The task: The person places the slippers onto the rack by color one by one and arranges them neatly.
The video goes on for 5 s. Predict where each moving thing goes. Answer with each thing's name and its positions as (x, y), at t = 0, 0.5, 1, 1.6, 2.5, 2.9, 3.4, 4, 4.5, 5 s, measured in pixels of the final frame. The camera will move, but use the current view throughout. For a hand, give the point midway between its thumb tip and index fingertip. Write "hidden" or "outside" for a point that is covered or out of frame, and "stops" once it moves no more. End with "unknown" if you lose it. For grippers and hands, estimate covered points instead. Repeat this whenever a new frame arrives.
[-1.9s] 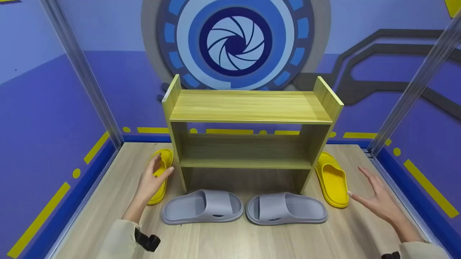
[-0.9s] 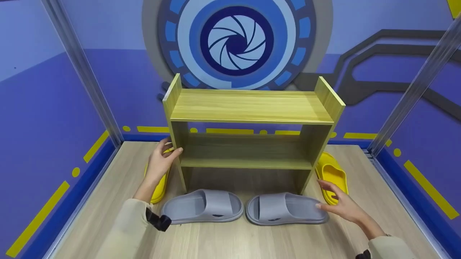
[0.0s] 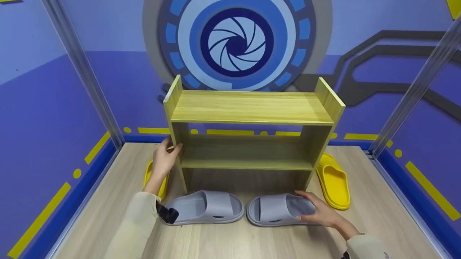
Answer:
gray slide slipper: (287, 211) (287, 211) (287, 211) (286, 214) (290, 208) (294, 204) (300, 194) (308, 178) (312, 162) (311, 143)
right hand: (299, 205) (294, 208) (293, 210) (293, 214) (297, 208) (303, 204) (309, 195) (319, 180) (325, 164) (326, 147)

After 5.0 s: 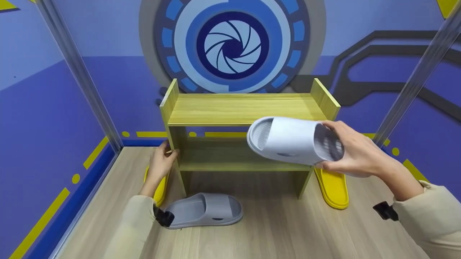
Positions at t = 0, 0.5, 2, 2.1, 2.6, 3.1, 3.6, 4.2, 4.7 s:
gray slide slipper: (307, 143) (302, 131) (293, 115) (292, 115) (291, 116) (283, 112) (277, 107) stops
right hand: (322, 147) (316, 134) (298, 109) (298, 108) (296, 109) (287, 104) (281, 100) (279, 97) (279, 97)

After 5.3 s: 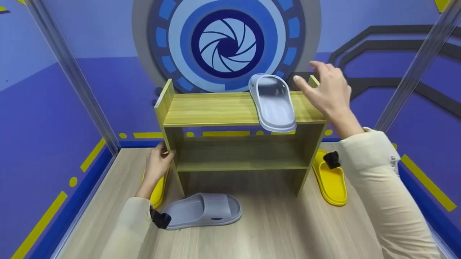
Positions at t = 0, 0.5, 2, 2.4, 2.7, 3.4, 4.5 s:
left hand: (176, 149) (176, 149) (176, 148) (176, 148) (176, 149) (175, 151) (211, 199)
right hand: (306, 73) (341, 81) (316, 145) stops

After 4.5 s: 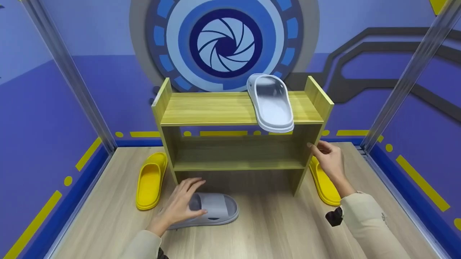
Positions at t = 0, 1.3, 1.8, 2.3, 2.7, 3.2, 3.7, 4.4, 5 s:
gray slide slipper: (198, 211) (198, 211) (198, 211) (202, 208) (206, 206) (210, 203) (212, 197) (213, 185) (212, 170)
left hand: (208, 199) (200, 209) (200, 210) (202, 207) (207, 205) (212, 203) (213, 196) (215, 183) (212, 168)

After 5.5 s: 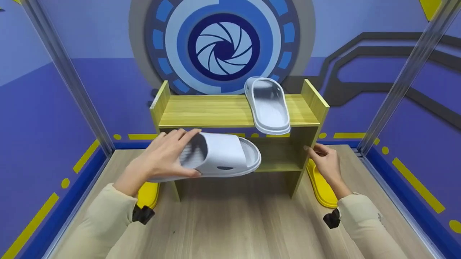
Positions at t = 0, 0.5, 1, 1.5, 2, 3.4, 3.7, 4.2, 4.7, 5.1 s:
gray slide slipper: (203, 156) (197, 139) (194, 126) (203, 121) (208, 117) (209, 110) (211, 110) (211, 111) (213, 112) (219, 110)
left hand: (204, 154) (196, 136) (196, 121) (205, 116) (207, 112) (213, 103) (210, 106) (203, 119) (204, 130) (216, 126)

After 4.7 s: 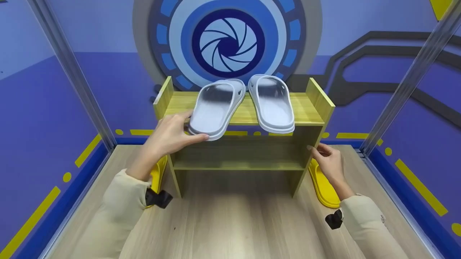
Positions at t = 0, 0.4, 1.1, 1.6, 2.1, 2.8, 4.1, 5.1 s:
gray slide slipper: (217, 109) (222, 107) (227, 103) stops
left hand: (208, 127) (219, 123) (228, 122) (215, 118) (175, 127) (151, 160) (148, 196) (148, 200)

